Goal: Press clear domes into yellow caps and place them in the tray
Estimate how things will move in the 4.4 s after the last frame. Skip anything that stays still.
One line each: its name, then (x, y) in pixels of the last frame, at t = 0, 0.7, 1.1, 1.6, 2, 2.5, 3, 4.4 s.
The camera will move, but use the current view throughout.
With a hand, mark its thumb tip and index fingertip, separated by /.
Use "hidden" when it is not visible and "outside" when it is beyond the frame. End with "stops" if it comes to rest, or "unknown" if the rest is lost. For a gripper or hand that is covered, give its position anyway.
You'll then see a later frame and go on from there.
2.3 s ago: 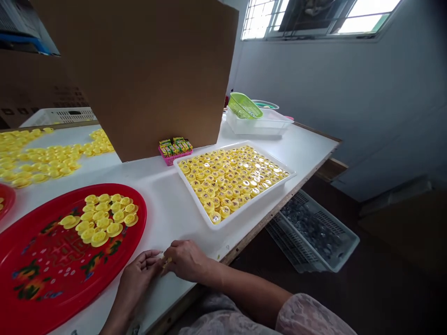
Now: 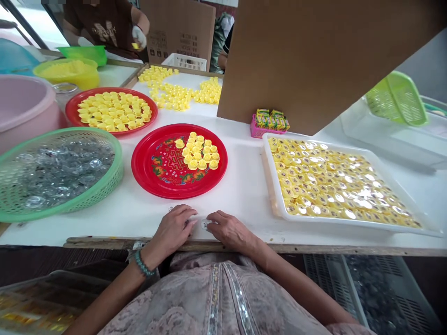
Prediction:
yellow cap: (193, 165) (193, 165) (193, 165) (193, 165) (193, 165) (193, 165) (193, 165) (214, 197)
clear plastic dome: (207, 224) (216, 211) (226, 206) (228, 197) (227, 203) (229, 198) (222, 195) (241, 201)
left hand: (193, 221)/(200, 214) (214, 212)/(218, 213) (222, 202)/(223, 204) (226, 198)/(226, 197) (224, 203)/(228, 197) (228, 204)/(225, 200) (221, 197)/(220, 192) (212, 196)/(212, 193)
right hand: (213, 229)/(212, 233) (220, 214)/(215, 212) (228, 203)/(227, 204) (231, 198)/(230, 201) (232, 203)/(231, 204) (234, 195)/(235, 183) (224, 201)/(221, 196) (236, 207)/(237, 198)

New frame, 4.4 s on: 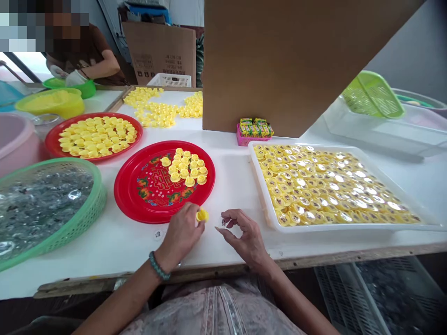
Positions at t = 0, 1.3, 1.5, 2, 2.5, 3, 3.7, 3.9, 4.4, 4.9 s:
yellow cap: (203, 216) (210, 224) (210, 224) (212, 223) (218, 225) (313, 215) hidden hidden hidden hidden
clear plastic dome: (226, 221) (212, 223) (212, 223) (213, 222) (217, 224) (310, 214) hidden hidden hidden hidden
clear plastic dome: hidden hidden hidden hidden hidden hidden (177, 248) (173, 246) (191, 239) (203, 231)
left hand: (198, 216)/(199, 213) (209, 224)/(213, 225) (206, 224)/(213, 224) (213, 223)/(213, 220) (218, 223)/(212, 216) (220, 230)/(213, 226) (168, 236)/(164, 232) (180, 247)/(178, 239) (191, 242)/(191, 237) (199, 230)/(201, 232)
right hand: (222, 228)/(222, 218) (217, 225)/(211, 225) (218, 224)/(213, 228) (218, 224)/(213, 228) (220, 231)/(221, 229) (306, 217)/(304, 212) (231, 234)/(224, 229) (201, 247)/(192, 244) (194, 246)/(189, 241) (204, 233)/(203, 234)

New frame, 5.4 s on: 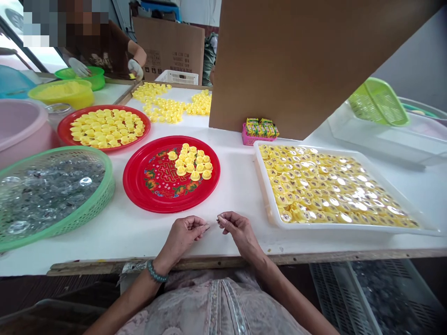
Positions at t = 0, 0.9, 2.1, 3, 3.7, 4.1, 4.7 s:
yellow cap: (195, 176) (195, 176) (219, 216) (218, 216) (284, 202) (303, 195) hidden
clear plastic dome: (219, 219) (221, 202) (229, 216) (219, 214) (291, 200) (307, 194) hidden
left hand: (209, 225)/(207, 226) (212, 191)/(214, 192) (224, 221)/(222, 213) (221, 214)/(220, 211) unknown
right hand: (219, 218)/(217, 220) (219, 208)/(217, 202) (230, 221)/(227, 211) (224, 217)/(219, 219) (288, 204)/(286, 200) (307, 195)/(307, 195) (215, 245)/(213, 243)

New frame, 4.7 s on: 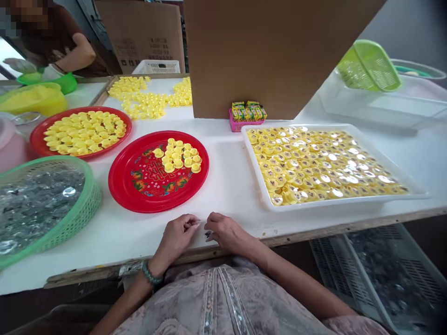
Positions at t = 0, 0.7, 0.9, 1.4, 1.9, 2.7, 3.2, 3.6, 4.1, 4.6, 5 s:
yellow cap: (169, 167) (169, 167) (169, 167) (169, 167) (169, 167) (169, 167) (170, 166) (169, 177) (207, 205) stops
clear plastic dome: (208, 234) (203, 221) (201, 216) (194, 211) (197, 200) (195, 208) (205, 200) (213, 203) (224, 208) (214, 206) (210, 205)
left hand: (198, 225)/(200, 222) (201, 224)/(204, 222) (199, 215)/(199, 217) (192, 208)/(194, 210) (197, 203)/(193, 197) (196, 204)/(195, 193) (168, 168)/(173, 161) (171, 178)/(169, 174) (212, 205)/(206, 203) (204, 211)/(207, 201) (203, 208)/(210, 201)
right hand: (209, 237)/(207, 235) (207, 220)/(207, 222) (203, 216)/(205, 215) (198, 217)/(195, 205) (198, 211)/(195, 199) (199, 213)/(190, 205) (205, 205)/(203, 197) (212, 210)/(210, 199) (223, 215)/(222, 203) (213, 212)/(212, 203) (210, 210)/(208, 204)

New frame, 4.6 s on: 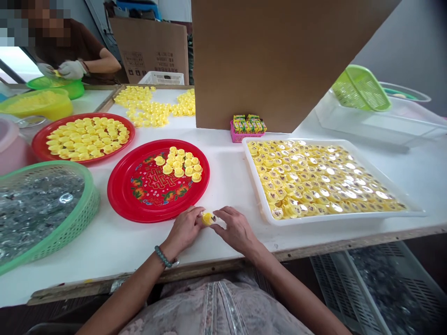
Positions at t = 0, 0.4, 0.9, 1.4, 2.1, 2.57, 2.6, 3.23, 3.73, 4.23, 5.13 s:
yellow cap: (207, 219) (208, 217) (209, 214) (208, 216) (208, 218) (210, 218) (210, 218) (213, 221) (245, 226) (307, 203) (291, 208)
clear plastic dome: (214, 218) (210, 216) (210, 213) (208, 215) (208, 217) (210, 217) (210, 217) (214, 220) (246, 225) (306, 203) (290, 207)
left hand: (204, 222)/(207, 212) (203, 219)/(210, 212) (204, 215)/(211, 212) (203, 215)/(212, 211) (204, 215)/(210, 213) (212, 213)/(210, 213) (212, 214)/(210, 213) (214, 221)/(208, 216) (230, 220)/(218, 210) (217, 225)/(209, 221) (219, 225)/(211, 222)
right hand: (213, 224)/(212, 215) (210, 221)/(208, 215) (214, 216)/(209, 214) (210, 218)/(207, 213) (211, 223)/(207, 217) (213, 223)/(210, 221) (213, 222)/(211, 222) (217, 225)/(214, 222) (246, 232)/(247, 226) (299, 203)/(304, 198) (286, 206)/(286, 201)

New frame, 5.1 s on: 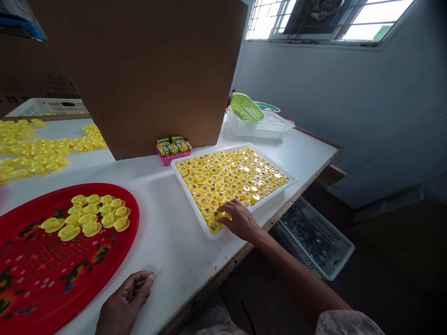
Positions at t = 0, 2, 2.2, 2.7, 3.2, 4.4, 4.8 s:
yellow cap: (122, 224) (122, 224) (122, 224) (122, 224) (122, 224) (123, 217) (121, 234)
clear plastic dome: hidden (149, 287) (152, 281) (151, 274) (138, 271) (149, 262) (156, 259)
left hand: (154, 278)/(149, 276) (142, 297)/(145, 303) (144, 291)/(147, 292) (150, 273)/(151, 268) (132, 278)/(135, 272) (119, 225)/(124, 221) (120, 237)/(120, 233)
right hand: (217, 218)/(216, 213) (159, 303)/(150, 302) (162, 289)/(157, 287) (154, 271)/(155, 277) (141, 271)/(142, 279) (148, 271)/(144, 260) (157, 267)/(152, 255)

